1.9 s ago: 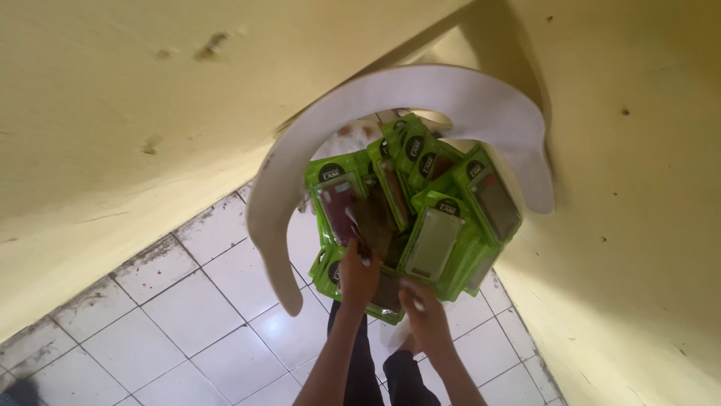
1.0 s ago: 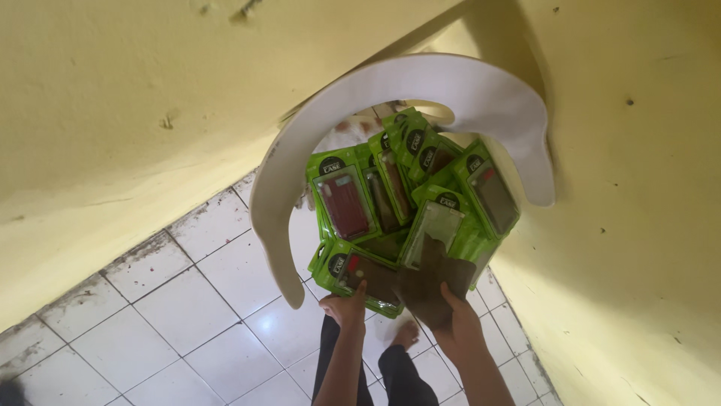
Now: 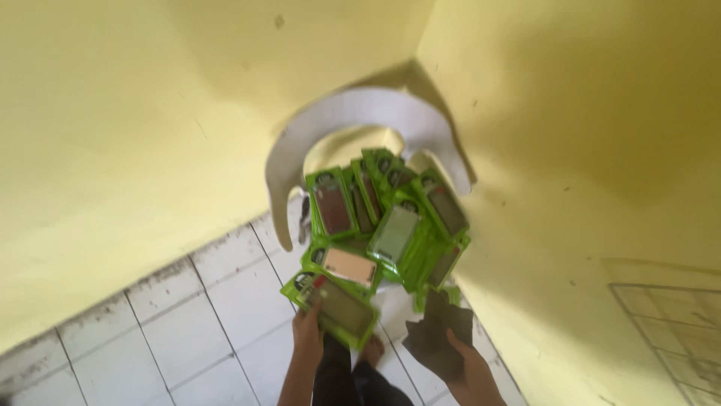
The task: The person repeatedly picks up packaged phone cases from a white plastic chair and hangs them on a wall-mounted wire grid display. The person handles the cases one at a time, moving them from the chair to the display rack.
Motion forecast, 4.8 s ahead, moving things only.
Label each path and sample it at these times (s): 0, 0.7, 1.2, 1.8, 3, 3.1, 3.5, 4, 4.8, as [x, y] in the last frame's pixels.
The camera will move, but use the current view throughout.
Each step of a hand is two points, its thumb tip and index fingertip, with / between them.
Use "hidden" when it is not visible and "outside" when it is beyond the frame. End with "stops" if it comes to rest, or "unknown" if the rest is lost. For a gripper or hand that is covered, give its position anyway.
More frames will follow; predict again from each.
dark brown wiping cloth: [438, 335] outside outside outside outside outside outside outside [370, 314]
dark gray phone case in green package with red sticker: [335, 308] outside [325, 402] outside outside outside outside [331, 361] [284, 289]
left hand: [318, 299]/[318, 293] [340, 359]/[405, 319] [180, 357]/[318, 277] outside/[443, 334] outside/[452, 322] [412, 391]/[428, 300] [387, 361]/[476, 306] [233, 173]/[384, 179] [221, 231]/[274, 221]
right hand: [452, 335]/[442, 324] outside outside outside/[583, 365] outside/[465, 397] outside/[457, 402] outside outside [380, 316]/[380, 304]

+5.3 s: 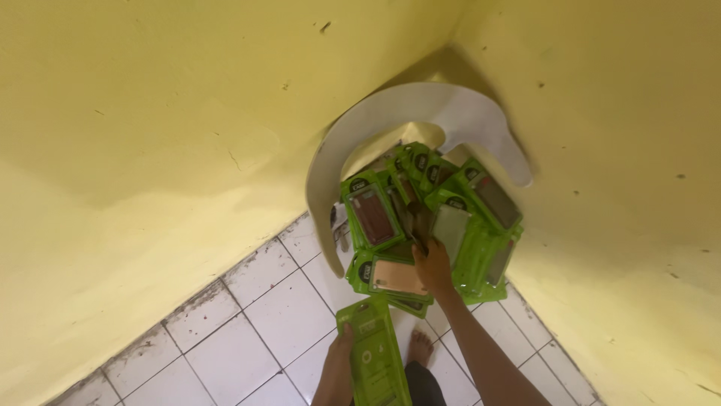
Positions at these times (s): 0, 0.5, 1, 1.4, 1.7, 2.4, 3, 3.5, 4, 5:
dark brown wiping cloth: [420, 223] [426, 239] stops
dark gray phone case in green package with red sticker: [374, 359] [417, 346] outside outside hidden hidden hidden hidden hidden hidden
left hand: [345, 324]/[370, 320] [401, 307]/[413, 301] outside outside outside unknown
right hand: [414, 246]/[425, 239] [416, 349]/[424, 319] outside outside outside unknown

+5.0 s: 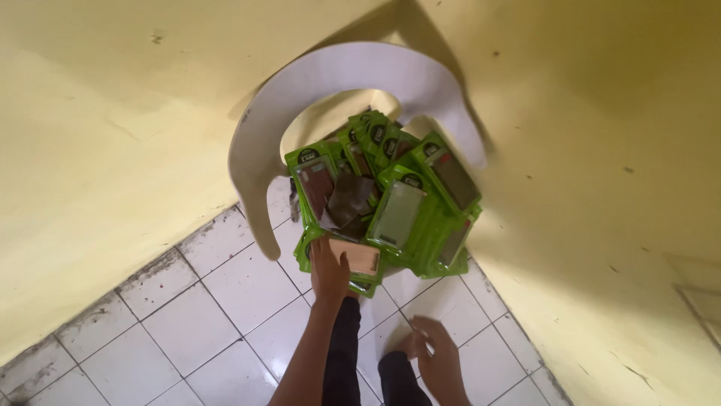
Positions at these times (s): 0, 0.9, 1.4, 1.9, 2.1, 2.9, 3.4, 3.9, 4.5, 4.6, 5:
dark brown wiping cloth: [350, 200] [409, 279] [409, 292] [413, 318] [422, 323] hidden hidden [468, 372] hidden outside hidden
pink phone case in green package: [347, 256] [347, 256] [351, 266] [328, 279] [329, 297] outside outside [382, 311] hidden outside hidden
left hand: [343, 254]/[329, 233] [350, 292]/[333, 276] [347, 274]/[331, 289] [328, 293]/[324, 295] [323, 297]/[326, 298] [318, 348]/[397, 280] [141, 147]/[372, 182] unknown
right hand: [418, 337]/[416, 324] [438, 292]/[431, 287] [439, 313]/[435, 308] [434, 353]/[437, 318] [438, 354]/[441, 319] unknown

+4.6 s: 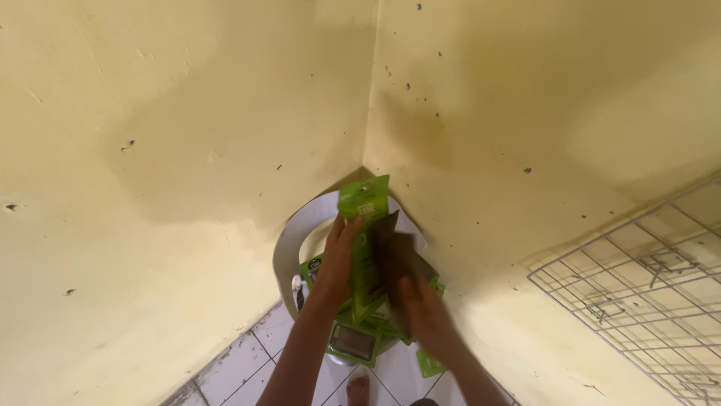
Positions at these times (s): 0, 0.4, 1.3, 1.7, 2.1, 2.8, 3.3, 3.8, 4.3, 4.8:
dark brown wiping cloth: [398, 265] [460, 202] [323, 269] [364, 367] [358, 304] [364, 291] stops
pink phone case in green package: [366, 248] [365, 253] [330, 245] [299, 295] [325, 374] [413, 374] outside outside hidden hidden
left hand: [353, 219]/[360, 206] [340, 221]/[369, 218] [294, 214]/[325, 211] [262, 278]/[288, 267] [303, 350]/[325, 349] [393, 342]/[405, 336] outside outside unknown
right hand: [405, 276]/[399, 263] [471, 210]/[458, 197] [338, 313]/[318, 280] [373, 356]/[373, 354] [356, 317]/[365, 313] [419, 364]/[418, 352] outside outside unknown

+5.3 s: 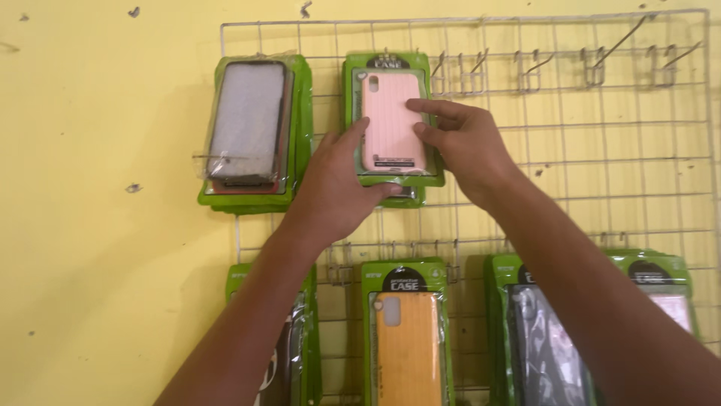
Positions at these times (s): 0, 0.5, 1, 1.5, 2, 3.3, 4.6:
pink phone case in green package: [394, 120] [381, 136] [375, 192] hidden hidden hidden hidden
left hand: [399, 195]/[365, 118] [380, 218]/[355, 146] [309, 381]/[293, 320] outside unknown
right hand: [417, 129]/[408, 107] [405, 163]/[399, 134] [395, 398]/[383, 337] outside unknown

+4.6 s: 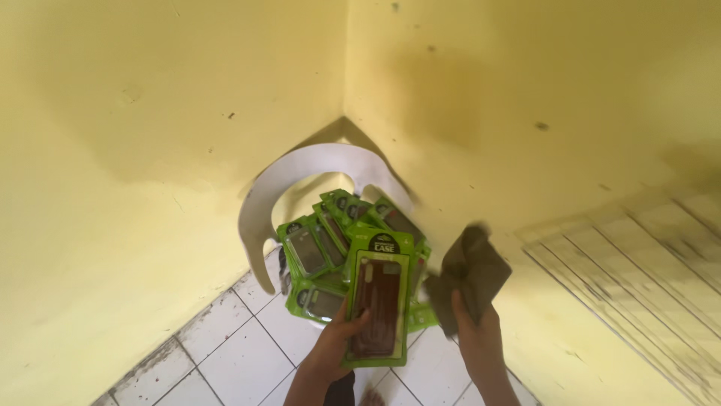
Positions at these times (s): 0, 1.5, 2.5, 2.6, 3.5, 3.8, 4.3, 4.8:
dark brown wiping cloth: [467, 277] outside outside outside outside outside outside outside
maroon phone case in green package: [377, 298] [416, 354] outside outside [320, 308] [349, 345] outside outside
left hand: [365, 314]/[363, 287] [380, 346]/[371, 298] [388, 361]/[420, 338] [378, 358]/[409, 331] [268, 290]/[312, 265] [301, 324]/[308, 298] [386, 390]/[327, 359] [362, 400]/[327, 348]
right hand: [454, 295]/[457, 286] [495, 370]/[470, 368] [427, 394]/[427, 348] [408, 396]/[399, 334] outside [436, 374]/[415, 368] [442, 357]/[443, 346] [413, 372]/[396, 371]

